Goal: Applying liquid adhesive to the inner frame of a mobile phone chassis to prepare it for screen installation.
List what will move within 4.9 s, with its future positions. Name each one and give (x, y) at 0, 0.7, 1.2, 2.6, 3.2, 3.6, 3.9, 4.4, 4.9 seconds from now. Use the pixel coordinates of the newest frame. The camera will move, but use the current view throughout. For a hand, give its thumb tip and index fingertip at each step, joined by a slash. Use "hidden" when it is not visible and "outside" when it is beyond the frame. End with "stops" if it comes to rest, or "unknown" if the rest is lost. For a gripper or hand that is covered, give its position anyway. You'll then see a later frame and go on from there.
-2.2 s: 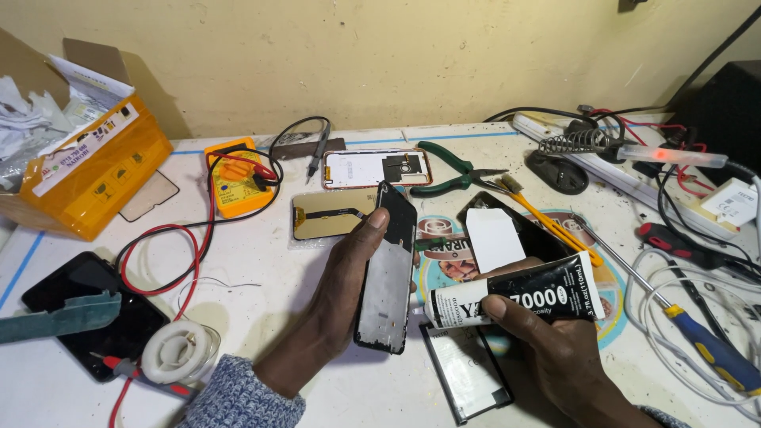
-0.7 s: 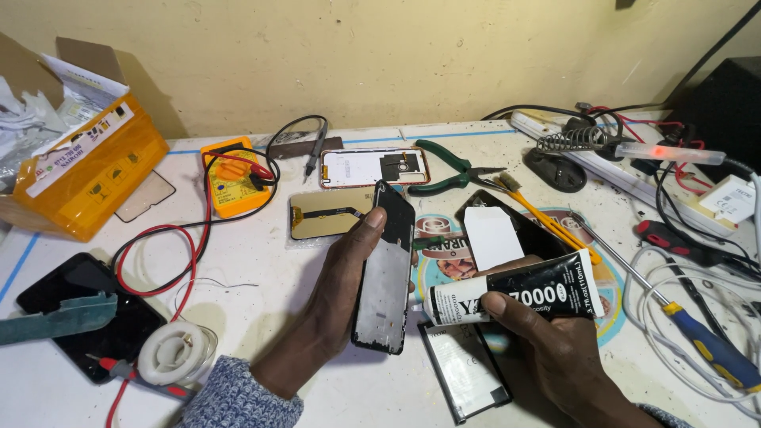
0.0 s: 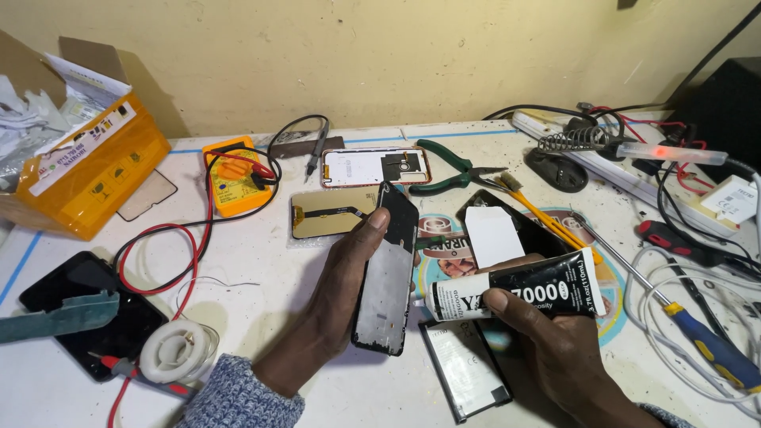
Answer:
black and silver phone chassis: (385, 270) (389, 270) (401, 285) stops
black and white adhesive tube: (515, 291) (516, 289) (534, 276) (520, 288) (518, 289) stops
left hand: (381, 213)/(412, 233) (386, 215)/(422, 219) (413, 234)/(447, 209) (407, 233)/(438, 229) (407, 232)/(442, 221) (404, 230)/(436, 226) (404, 231)/(432, 233) stops
right hand: (494, 294)/(495, 281) (496, 292)/(493, 280) (525, 276)/(537, 296) (504, 289)/(503, 282) (503, 291)/(505, 279) (501, 292)/(504, 283) (500, 297)/(500, 284) (499, 294)/(503, 271) (500, 295)/(501, 282)

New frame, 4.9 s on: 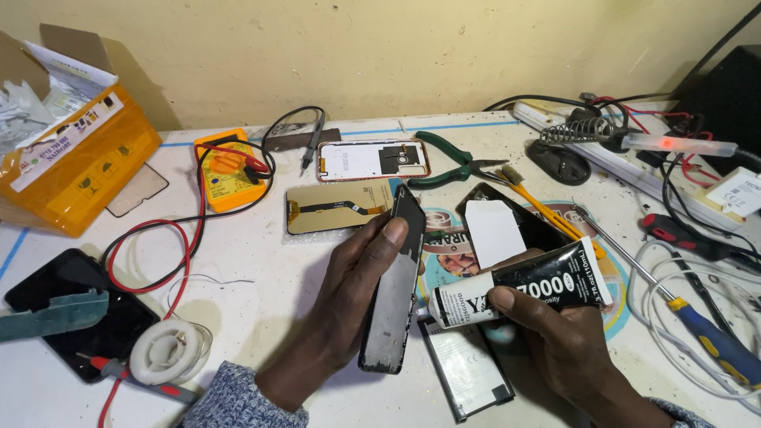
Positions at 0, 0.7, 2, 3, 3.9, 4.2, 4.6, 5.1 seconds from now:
black and white adhesive tube: (517, 290) (524, 277) (527, 273) (529, 270) (534, 265) stops
left hand: (399, 223)/(433, 233) (401, 223)/(436, 232) (405, 226)/(439, 227) (406, 229)/(435, 241) (412, 228)/(443, 233) (409, 230)/(427, 250) (409, 231)/(440, 244) (411, 231)/(432, 254)
right hand: (500, 292)/(502, 278) (504, 277)/(508, 261) (505, 272)/(508, 256) (509, 270)/(501, 261) (512, 262)/(501, 251) (514, 259)/(503, 249) (514, 258)/(504, 253) (518, 258)/(516, 258)

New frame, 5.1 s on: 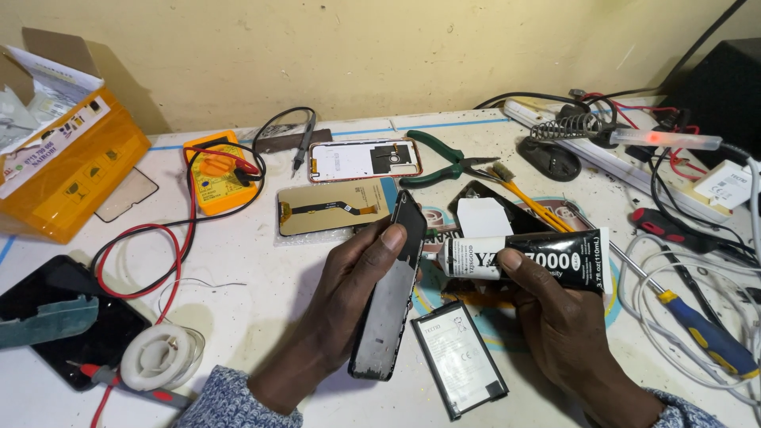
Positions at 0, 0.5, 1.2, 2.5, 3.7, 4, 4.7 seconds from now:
black and white adhesive tube: (526, 259) (536, 250) (524, 244) (521, 243) (524, 242) (525, 241) (528, 238)
left hand: (399, 230)/(421, 253) (397, 228)/(422, 188) (409, 229)/(437, 212) (405, 229)/(440, 214) (409, 232)/(446, 214) (413, 230)/(449, 213) (406, 230)/(441, 216)
right hand: (508, 255)/(506, 255) (521, 246)/(518, 254) (506, 246)/(512, 234) (502, 243)/(506, 243) (506, 239)/(504, 247) (507, 240)/(508, 246) (512, 236)/(508, 264)

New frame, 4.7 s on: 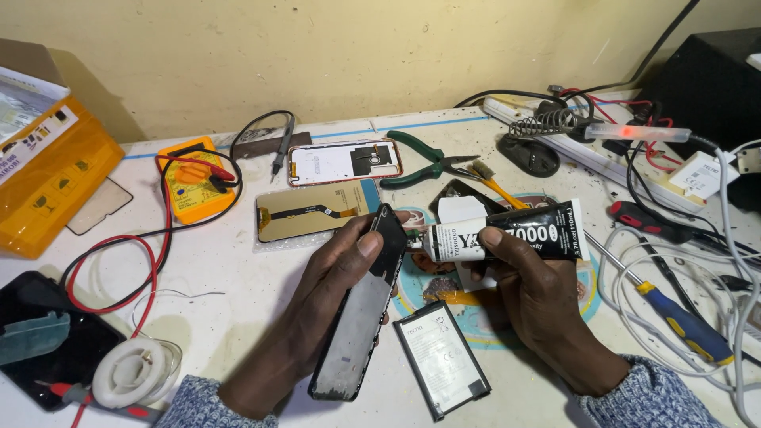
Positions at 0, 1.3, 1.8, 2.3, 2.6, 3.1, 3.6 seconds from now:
black and silver phone chassis: (360, 303) (360, 303) (360, 303) (359, 304) (360, 303) (360, 304) (386, 251)
black and white adhesive tube: (505, 235) (509, 234) (509, 236) (508, 235) (508, 237) (506, 239) (553, 216)
left hand: (376, 233)/(415, 217) (376, 234)/(418, 215) (378, 235)/(417, 217) (376, 235)/(417, 216) (377, 236)/(419, 217) (377, 235)/(415, 215) (355, 238)/(377, 200)
right hand: (489, 234)/(486, 263) (490, 233)/(492, 256) (491, 233)/(486, 260) (492, 232)/(487, 247) (491, 233)/(489, 252) (489, 237)/(481, 253) (550, 204)/(538, 210)

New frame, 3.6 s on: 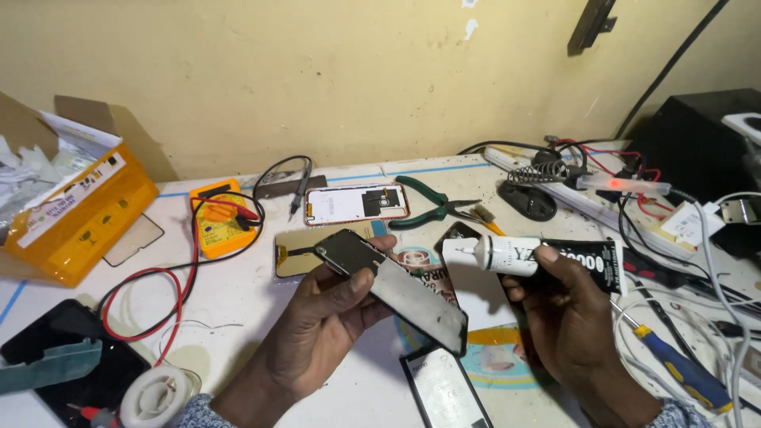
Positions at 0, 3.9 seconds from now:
black and silver phone chassis: (395, 289) (353, 307)
left hand: (368, 277)/(388, 242) (298, 249)/(388, 246)

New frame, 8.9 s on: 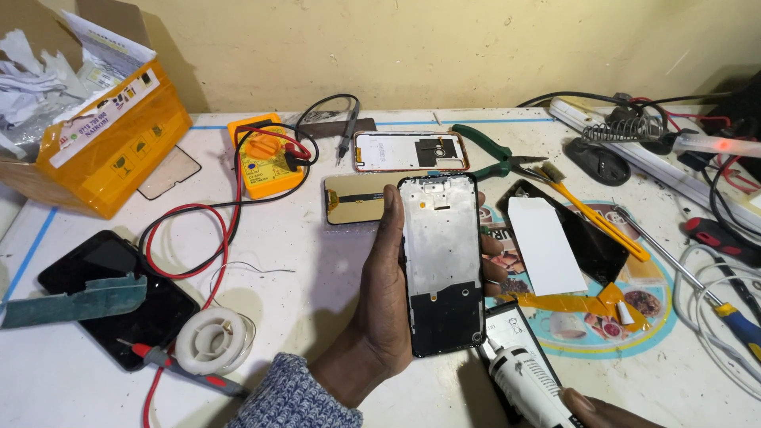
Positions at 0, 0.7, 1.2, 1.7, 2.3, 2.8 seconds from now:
black and white adhesive tube: hidden hidden (666, 378) (563, 323) (553, 336) (553, 334)
left hand: (385, 192)/(483, 207) (386, 192)/(483, 207) (412, 190)/(476, 216) (444, 199)/(465, 227) stops

